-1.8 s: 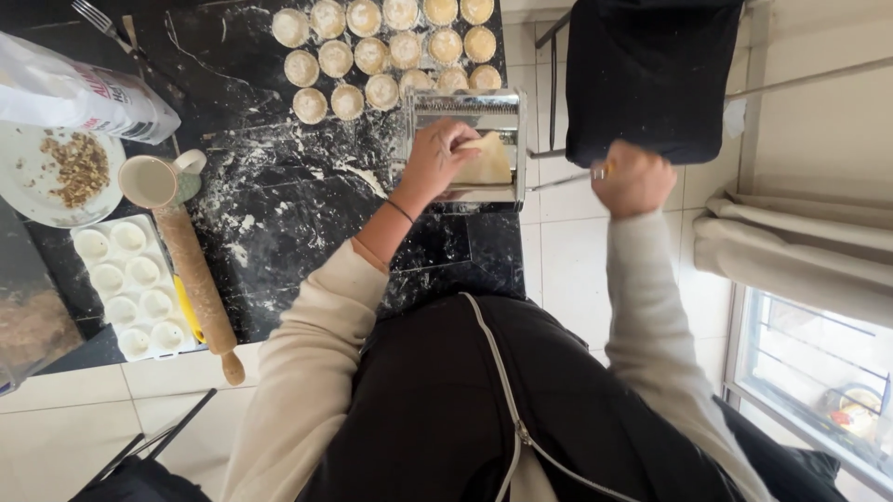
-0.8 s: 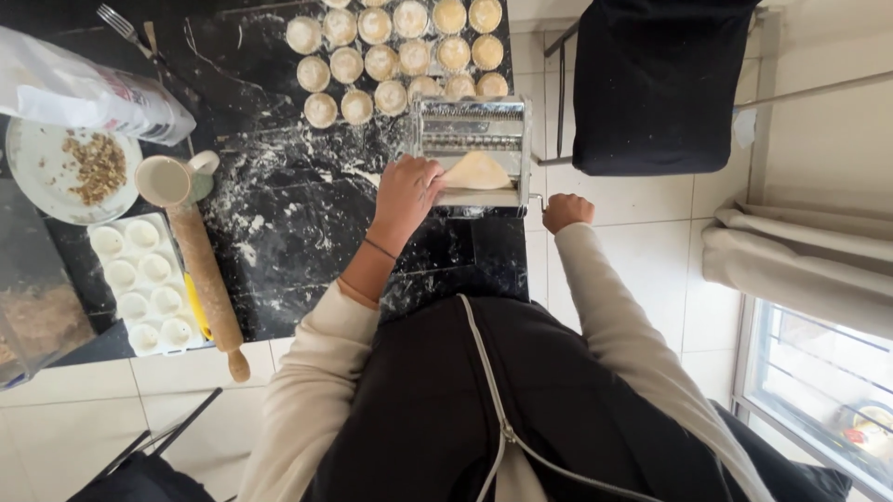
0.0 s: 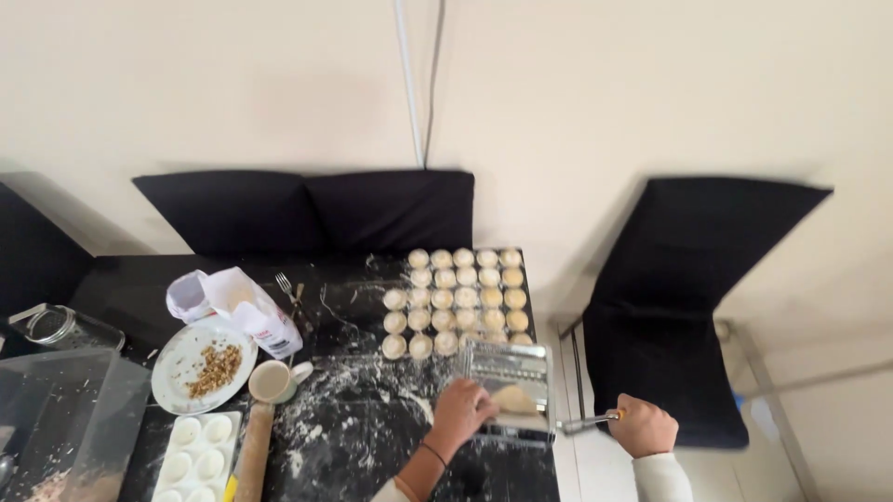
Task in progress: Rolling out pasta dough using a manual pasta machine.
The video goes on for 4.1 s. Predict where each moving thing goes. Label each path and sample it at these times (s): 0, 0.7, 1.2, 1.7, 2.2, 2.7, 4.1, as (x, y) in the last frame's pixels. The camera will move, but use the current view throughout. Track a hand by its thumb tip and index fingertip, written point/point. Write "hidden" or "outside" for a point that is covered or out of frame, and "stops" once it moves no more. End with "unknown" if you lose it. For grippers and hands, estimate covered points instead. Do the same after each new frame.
pasta dough sheet: (513, 400) (508, 409) (508, 410) (510, 429) hidden hidden hidden
left hand: (497, 410)/(481, 404) (489, 410)/(477, 405) (506, 431)/(490, 378) (510, 467)/(490, 397) (502, 449)/(473, 402) (496, 464)/(485, 440) (498, 457)/(488, 430)
right hand: (618, 405)/(623, 416) (567, 435)/(579, 436) (603, 469)/(615, 473) (595, 381)/(599, 382) (615, 500)/(626, 496) (586, 396)/(624, 385) (506, 459)/(515, 457)

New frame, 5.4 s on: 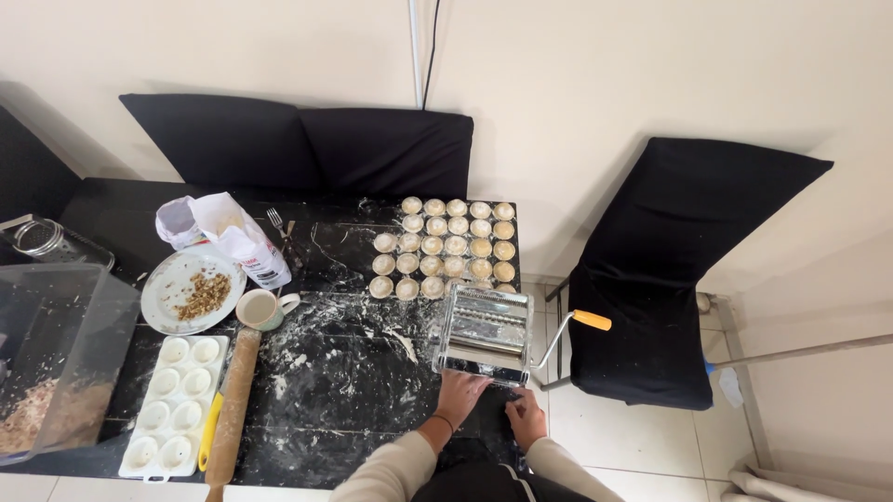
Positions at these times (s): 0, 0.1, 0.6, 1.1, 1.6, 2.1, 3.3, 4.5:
pasta dough sheet: hidden hidden (482, 384) (478, 378) (465, 385) (476, 383) (425, 387) (393, 401)
left hand: (490, 380)/(486, 382) (485, 381)/(489, 379) (486, 407)/(493, 397) (491, 406)/(493, 396) (475, 413)/(484, 402) (489, 399)/(495, 395) (391, 359)/(402, 352) (320, 387)/(323, 378)
right hand: (507, 403)/(515, 388) (508, 404)/(515, 389) (507, 403)/(520, 380) (497, 403)/(494, 388) (481, 406)/(479, 393) (526, 384)/(517, 378) (478, 407)/(493, 406) (469, 387)/(477, 384)

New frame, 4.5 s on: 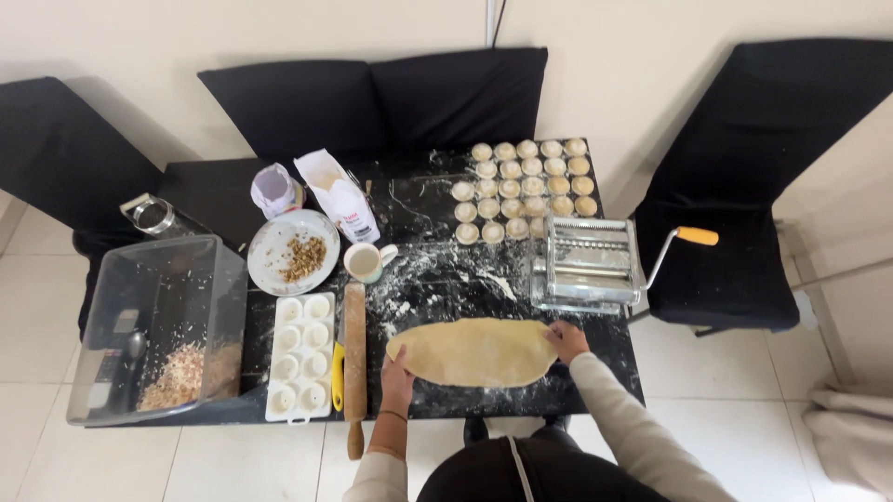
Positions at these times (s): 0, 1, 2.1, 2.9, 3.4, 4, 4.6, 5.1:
left hand: (403, 345)/(403, 337) (500, 370)/(490, 336) (445, 376)/(424, 349) (424, 375)/(402, 353) (459, 375)/(449, 345) (445, 360)/(420, 333) (487, 375)/(469, 340) (497, 370)/(485, 335)
right hand: (543, 332)/(549, 329) (497, 363)/(503, 328) (467, 312)/(488, 281) (419, 383)/(414, 347) (518, 382)/(532, 343) (518, 375)/(521, 339) (514, 364)/(530, 327) (518, 357)/(528, 325)

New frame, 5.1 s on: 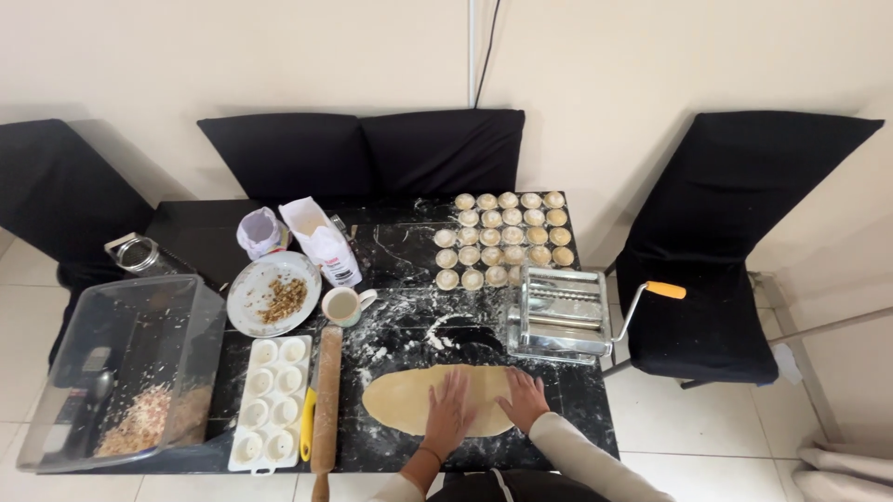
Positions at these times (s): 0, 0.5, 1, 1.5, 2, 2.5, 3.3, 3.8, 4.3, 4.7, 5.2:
pasta dough sheet: (444, 400) (446, 418) (446, 418) (446, 418) (446, 418) (443, 412) (444, 412) (459, 413) (482, 373) (527, 303) (545, 308)
steel pasta machine with crank: (564, 312) (556, 327) (559, 323) (567, 319) (569, 307) (537, 322) stops
left hand: (476, 409)/(466, 373) (512, 327)/(507, 333) (509, 336)/(508, 337) (512, 330)/(509, 356) (514, 347)/(514, 337) (420, 388)/(418, 383) (388, 423)/(391, 419) (382, 406)/(414, 402) (490, 353)/(499, 348) (477, 270)/(522, 281) (523, 288)/(535, 293)
right hand: (497, 397)/(508, 365) (561, 340)/(560, 326) (569, 332)/(584, 314) (575, 339)/(583, 320) (572, 336)/(581, 318) (492, 373)/(486, 358) (432, 408)/(430, 387) (437, 403)/(438, 399) (490, 352)/(479, 349) (551, 285)/(538, 279) (570, 286)/(564, 278)

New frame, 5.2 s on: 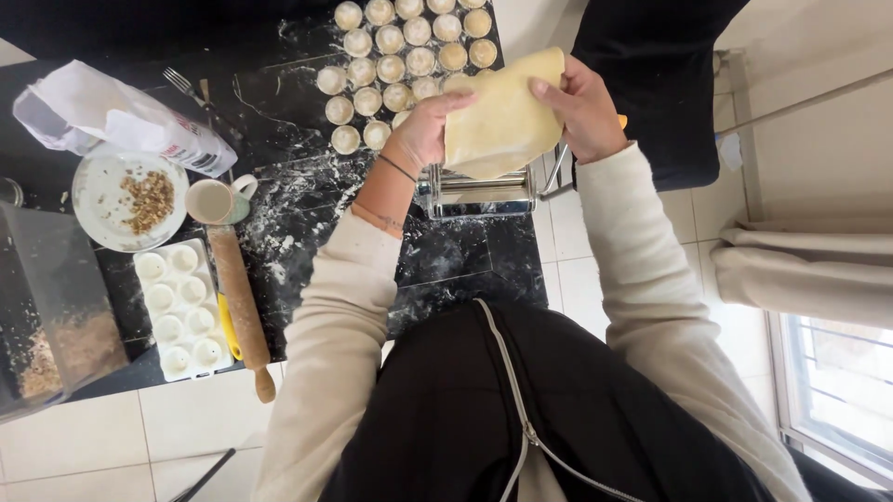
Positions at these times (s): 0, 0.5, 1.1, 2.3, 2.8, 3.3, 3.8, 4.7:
pasta dough sheet: (502, 120) (507, 123) (501, 119) (488, 128) (494, 132) (497, 135) (489, 137) (485, 145)
left hand: (470, 95)/(488, 97) (469, 99)/(498, 103) (464, 92)/(490, 99) (449, 90)/(481, 95) (442, 86)/(487, 100) (452, 93)/(492, 109) (446, 103)/(483, 115) (450, 109)/(484, 121)
right hand: (534, 86)/(525, 73) (567, 160)/(546, 139) (577, 137)/(580, 94) (560, 142)/(569, 101) (552, 213)/(556, 201) (589, 251)/(594, 259) (594, 129)/(588, 133) (607, 200)/(612, 209)

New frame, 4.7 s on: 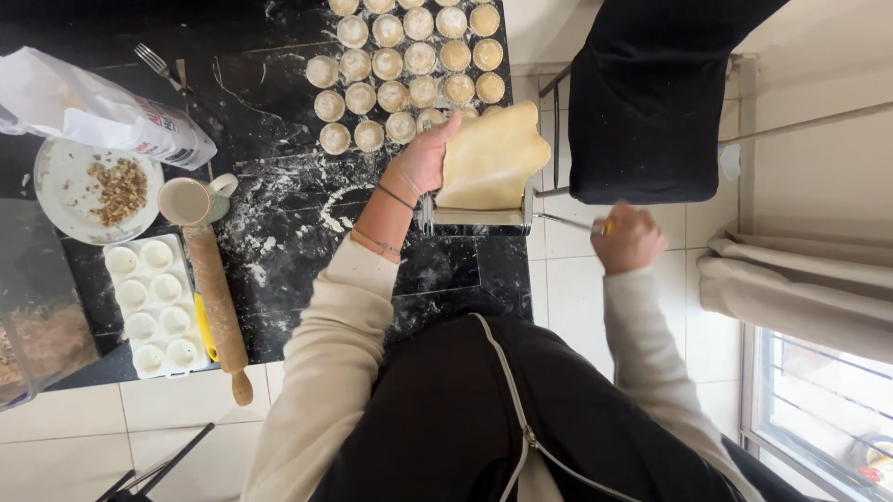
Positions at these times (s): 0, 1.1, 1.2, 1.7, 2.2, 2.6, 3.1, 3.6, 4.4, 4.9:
pasta dough sheet: (491, 158) (483, 156) (484, 159) (474, 160) (482, 161) (485, 163) (474, 160) (476, 157) (483, 176) (474, 157)
steel pasta machine with crank: (479, 184) (476, 185) (476, 185) (470, 184) (476, 186) (478, 183) (471, 180) (475, 178) (483, 194) (474, 165)
left hand: (456, 111)/(491, 126) (451, 105)/(481, 115) (456, 108)/(478, 120) (427, 99)/(470, 109) (442, 103)/(473, 116) (447, 106)/(475, 120) (440, 115)/(470, 124) (437, 150)/(470, 112) (468, 134)/(485, 133) (460, 113)/(477, 118)
right hand: (610, 214)/(614, 225) (594, 256)/(597, 263) (601, 227)/(609, 240) (562, 159)/(563, 165) (559, 275)/(562, 276) (612, 214)/(612, 230) (562, 162)/(562, 166) (569, 283)/(571, 282) (583, 143)/(581, 149) (561, 240)/(559, 245)

